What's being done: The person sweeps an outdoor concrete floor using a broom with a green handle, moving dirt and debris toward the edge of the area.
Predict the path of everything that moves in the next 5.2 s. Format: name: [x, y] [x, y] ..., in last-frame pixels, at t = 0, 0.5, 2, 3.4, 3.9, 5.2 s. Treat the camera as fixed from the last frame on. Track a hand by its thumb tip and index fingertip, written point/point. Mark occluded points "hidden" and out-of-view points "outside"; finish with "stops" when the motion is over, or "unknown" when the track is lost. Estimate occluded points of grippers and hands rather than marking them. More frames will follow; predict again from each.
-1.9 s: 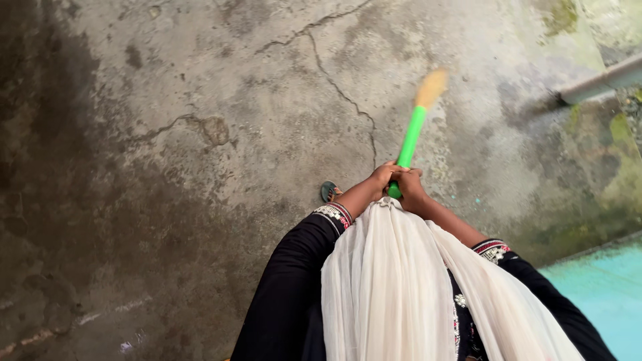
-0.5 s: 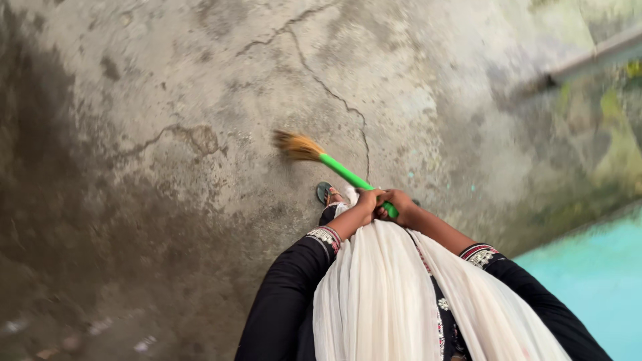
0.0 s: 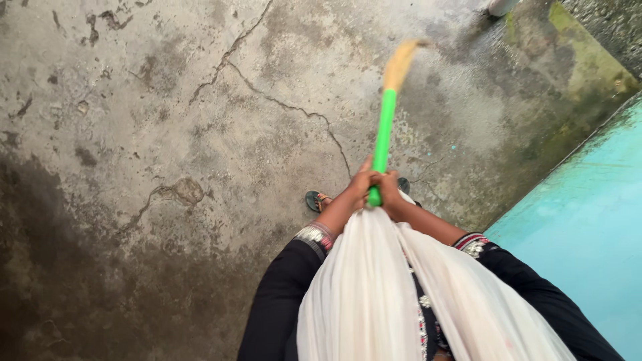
grass broom with green handle: [388, 101] [337, 129] [300, 147] [325, 101] [243, 116] [376, 109]
left hand: [380, 175]/[371, 157] [362, 157]/[363, 160] [341, 195]/[334, 188] [316, 158]/[319, 145] [276, 146]/[266, 142] [364, 169]/[360, 150]
right hand: [372, 177]/[377, 172] [360, 164]/[357, 168] [340, 206]/[342, 211] [312, 163]/[324, 157] [274, 154]/[277, 152] [353, 172]/[366, 166]

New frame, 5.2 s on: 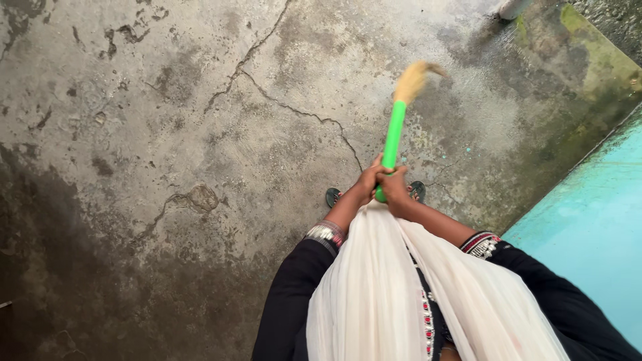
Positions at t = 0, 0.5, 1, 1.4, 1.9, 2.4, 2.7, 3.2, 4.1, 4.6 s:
grass broom with green handle: [398, 111] [337, 168] [406, 118] [318, 168] [403, 114] [321, 140] [387, 109] [330, 128] [347, 121] [377, 123]
left hand: [388, 170]/[381, 153] [379, 195]/[387, 198] [407, 186]/[395, 166] [368, 192]/[351, 189] [403, 154]/[402, 145] [356, 160]/[339, 154] [390, 142]/[390, 137] [364, 180]/[348, 164] [357, 184]/[349, 169] [384, 169]/[378, 156]
right hand: [376, 175]/[389, 168] [373, 206]/[374, 207] [394, 192]/[406, 184] [366, 203]/[366, 195] [391, 159]/[402, 157] [352, 170]/[352, 167] [385, 150]/[392, 147] [359, 191]/[364, 178] [351, 194]/[363, 182] [374, 179]/[384, 172]

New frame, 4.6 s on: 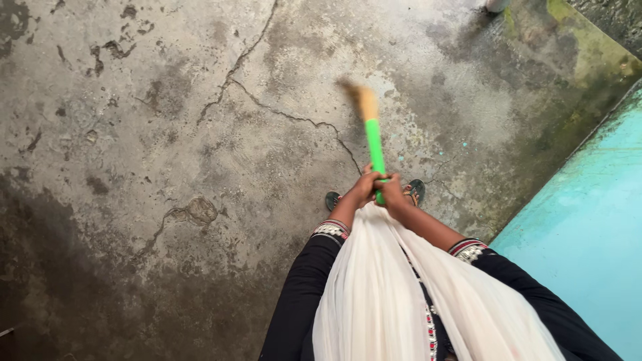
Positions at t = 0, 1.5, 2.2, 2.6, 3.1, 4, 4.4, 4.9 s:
grass broom with green handle: [372, 128] [446, 112] [396, 147] [420, 110] [408, 150] [386, 104] [356, 36] [348, 82]
left hand: [382, 174]/[375, 161] [407, 166]/[408, 150] [375, 174]/[375, 173] [380, 178]/[381, 174] [390, 161]/[391, 173] [364, 144]/[365, 137] [350, 127]/[342, 107] [356, 128]/[350, 119]
right hand: [373, 185]/[382, 177] [401, 173]/[407, 172] [366, 172]/[364, 172] [370, 172]/[371, 169] [380, 158]/[378, 160] [353, 144]/[362, 144] [340, 133]/[351, 123] [350, 133]/[360, 131]

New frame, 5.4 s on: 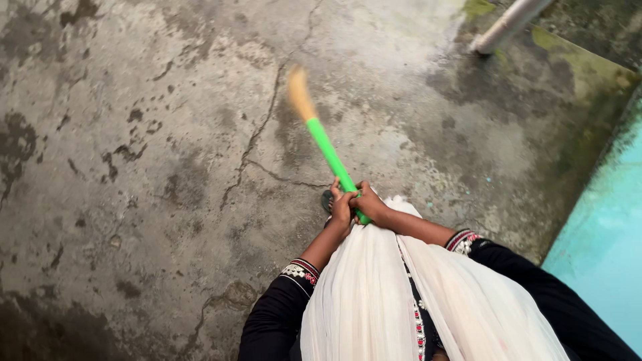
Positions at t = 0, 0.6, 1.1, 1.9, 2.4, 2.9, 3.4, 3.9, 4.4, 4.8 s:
grass broom with green handle: [317, 129] [332, 111] [246, 128] [240, 44] [283, 32] [171, 36] outside [157, 42] outside [159, 32]
left hand: [354, 194]/[337, 178] [350, 166]/[342, 154] [301, 149]/[283, 152] [285, 90]/[266, 86] [301, 78]/[293, 74] [214, 65]/[201, 64] [217, 40]/[219, 37] [200, 53]/[190, 61] [175, 53]/[172, 49] [191, 46]/[186, 52]
right hand: [350, 203]/[355, 189] [343, 174]/[353, 164] [300, 162]/[301, 153] [281, 102]/[284, 90] [294, 87]/[303, 78] [211, 67]/[214, 66] [217, 44]/[227, 37] [198, 63]/[203, 62] [180, 67]/[190, 54] [189, 57]/[195, 63]

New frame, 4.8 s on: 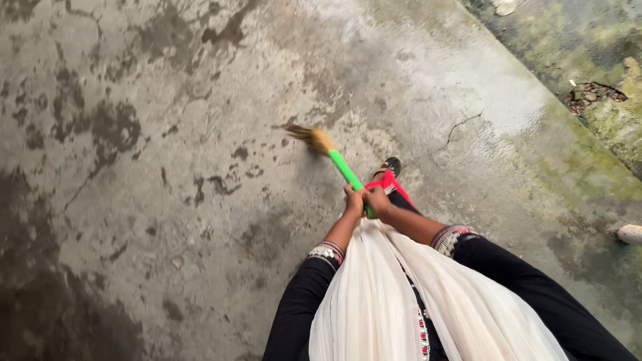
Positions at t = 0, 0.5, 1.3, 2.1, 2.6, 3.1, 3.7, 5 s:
grass broom with green handle: [337, 158] [321, 83] [341, 43] [306, 22] [240, 22] outside outside [193, 144]
left hand: [367, 190]/[352, 181] [335, 146]/[326, 132] [339, 115]/[334, 101] [288, 77]/[292, 65] [255, 65]/[254, 61] [208, 16]/outside outside [176, 113]/[174, 122]
right hand: [359, 198]/[359, 199] [330, 155]/[341, 144] [332, 123]/[342, 113] [280, 84]/[289, 84] [248, 67]/[258, 69] [213, 38]/[227, 28] outside [178, 110]/[181, 124]

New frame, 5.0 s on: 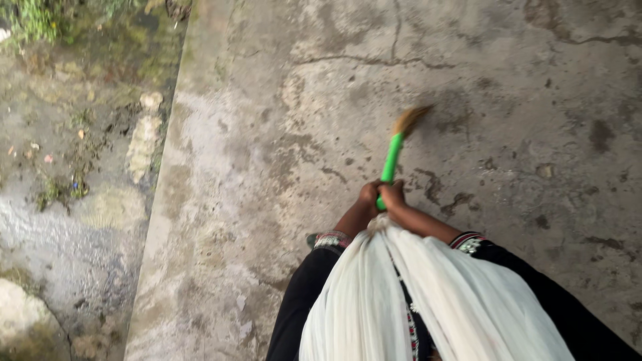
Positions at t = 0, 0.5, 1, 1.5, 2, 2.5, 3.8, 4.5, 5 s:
grass broom with green handle: [396, 141] [388, 113] [463, 127] [434, 52] [411, 62] [442, 21] outside outside outside
left hand: [383, 180]/[394, 181] [425, 174]/[413, 169] [464, 157]/[461, 157] [457, 110]/[444, 114] [439, 93]/[436, 99] [451, 81]/[436, 76] [446, 19]/[431, 23] outside outside
right hand: [379, 183]/[391, 178] [417, 187]/[420, 177] [457, 162]/[461, 159] [455, 117]/[455, 111] [432, 98]/[434, 97] [445, 87]/[450, 82] [445, 21]/[446, 19] outside outside

